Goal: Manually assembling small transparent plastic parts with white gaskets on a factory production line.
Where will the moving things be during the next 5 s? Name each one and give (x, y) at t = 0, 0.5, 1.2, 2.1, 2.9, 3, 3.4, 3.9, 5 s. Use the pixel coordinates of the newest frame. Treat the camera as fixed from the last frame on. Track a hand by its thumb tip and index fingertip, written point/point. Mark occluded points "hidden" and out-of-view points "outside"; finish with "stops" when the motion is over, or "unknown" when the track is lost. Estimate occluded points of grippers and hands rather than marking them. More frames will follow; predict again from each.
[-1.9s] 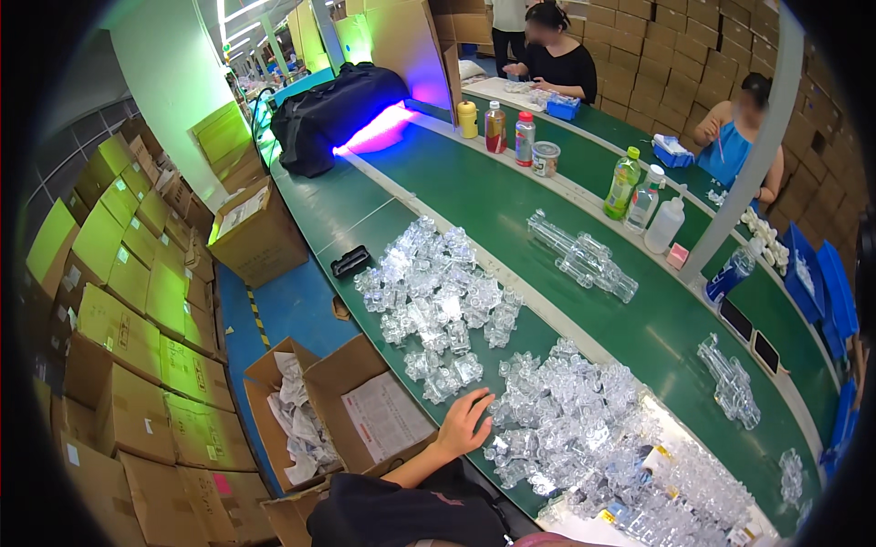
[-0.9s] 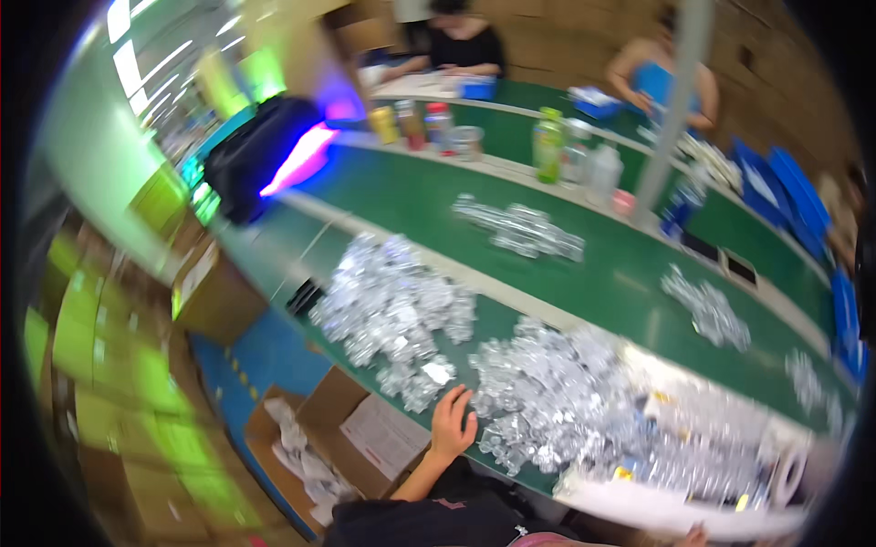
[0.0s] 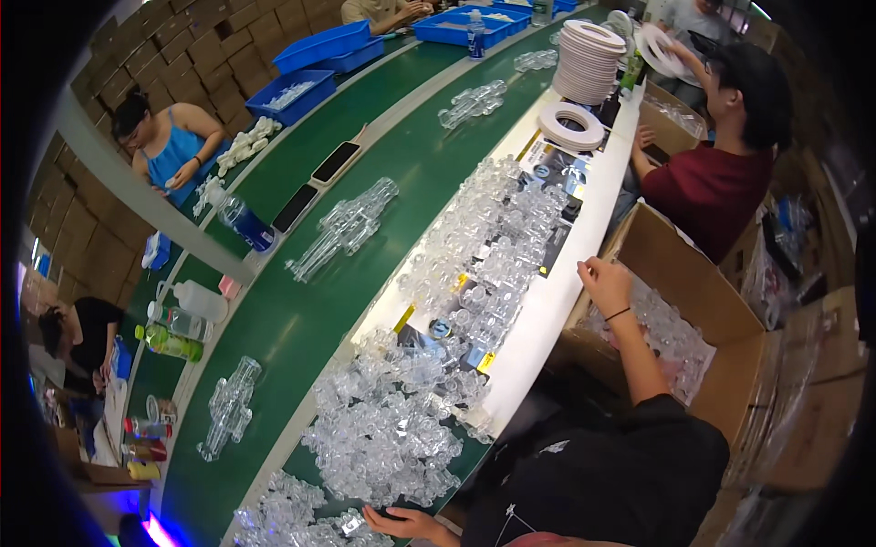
right hand: (580, 264)/(586, 270) (579, 265)/(586, 272) (576, 265)/(580, 271) (562, 259)/(565, 265) (563, 254)/(567, 260) (564, 257)/(568, 264) (568, 256)/(571, 262) stops

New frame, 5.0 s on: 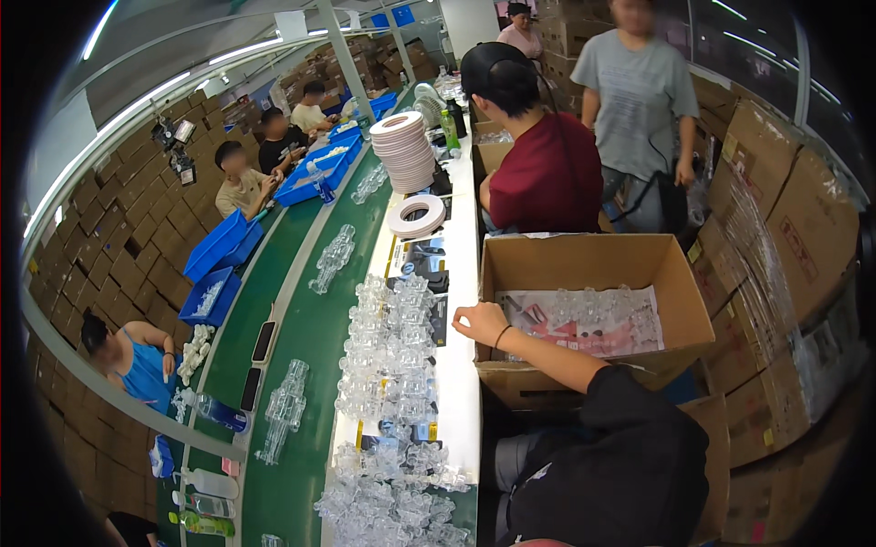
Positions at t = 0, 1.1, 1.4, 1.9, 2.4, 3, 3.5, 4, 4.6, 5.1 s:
right hand: (456, 324)/(461, 322) (597, 461)/(600, 457) (598, 460)/(601, 455) (616, 440)/(613, 433) (501, 386)/(487, 380) (477, 353)/(461, 339) (462, 351)/(461, 346) (466, 348)/(464, 343) (462, 354)/(456, 347) (306, 392)/(267, 402)

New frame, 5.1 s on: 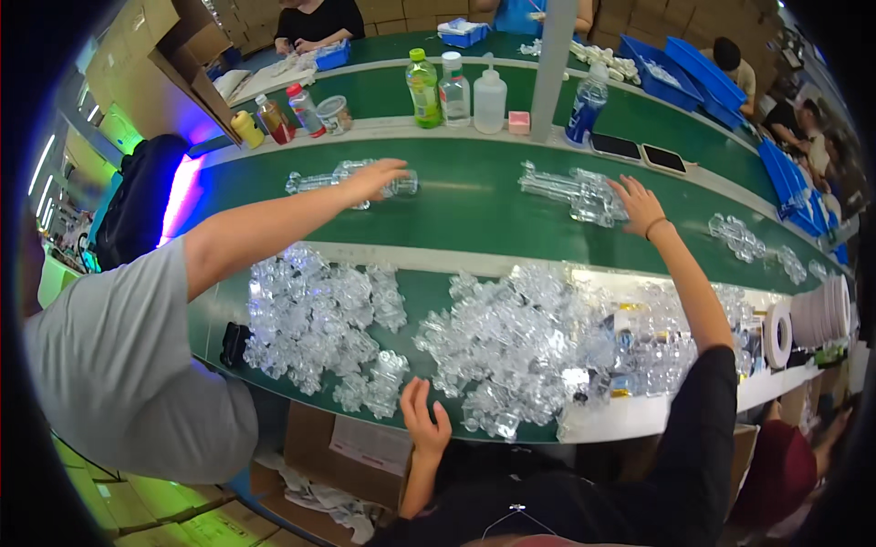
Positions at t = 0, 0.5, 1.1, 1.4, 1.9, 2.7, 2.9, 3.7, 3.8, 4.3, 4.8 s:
clear plastic toy gun shell: (582, 194) (569, 203) (386, 179) (330, 190) (299, 196) (284, 193) stops
clear plastic toy gun shell: (736, 238) (736, 238) (736, 238) (736, 238) (736, 238) (709, 230) (728, 242) (674, 214) (657, 207) (508, 177) (428, 184)
left hand: (435, 403)/(423, 383) (436, 414)/(424, 398) (435, 411)/(424, 395) (439, 407)/(425, 391) (435, 412)/(421, 396) (413, 415)/(403, 398) (418, 409)/(407, 391) (424, 410)/(413, 393) (424, 410)/(414, 394) (429, 411)/(422, 393) (432, 412)/(425, 395)
right hand: (627, 227)/(612, 180) (602, 227)/(591, 184) (420, 197)/(405, 157) (352, 206)/(343, 168) (311, 214)/(310, 177) (710, 241)/(708, 210) (733, 256)/(730, 229) (669, 226)/(667, 200) (649, 217)/(646, 192) (481, 190)/(476, 162) (391, 208)/(387, 178)

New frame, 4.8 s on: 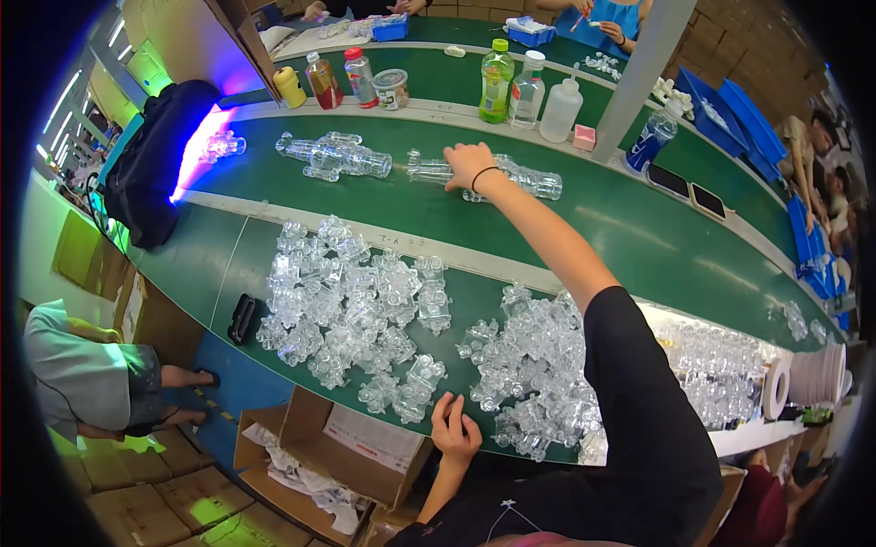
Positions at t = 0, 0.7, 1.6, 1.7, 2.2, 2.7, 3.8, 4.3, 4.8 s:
clear plastic toy gun shell: (493, 176) (485, 193) stops
left hand: (462, 416)/(459, 397) (449, 412)/(447, 394) (455, 407)/(454, 389) (459, 403)/(457, 385) stops
right hand: (449, 193)/(449, 160) (554, 244)/(548, 204) (656, 442)/(658, 429) (646, 447)/(647, 435) (635, 416)/(633, 404) (643, 421)/(643, 409) (642, 425)/(645, 415) stops

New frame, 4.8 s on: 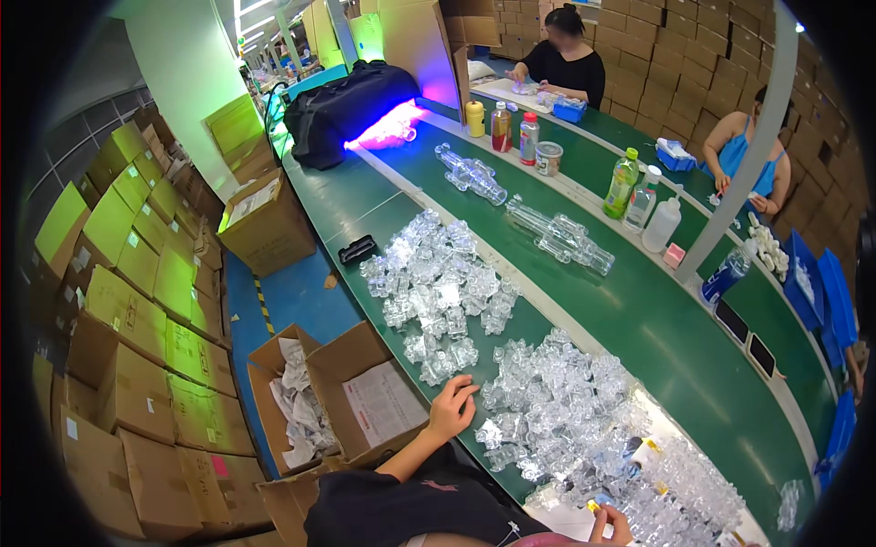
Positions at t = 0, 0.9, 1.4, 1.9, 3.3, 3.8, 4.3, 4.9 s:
left hand: (470, 397)/(476, 387) (469, 397)/(475, 388) (469, 398)/(475, 388) (469, 397)/(475, 389) (470, 398)/(476, 390) (455, 392)/(463, 384) (447, 384)/(455, 379) (446, 381)/(455, 375)

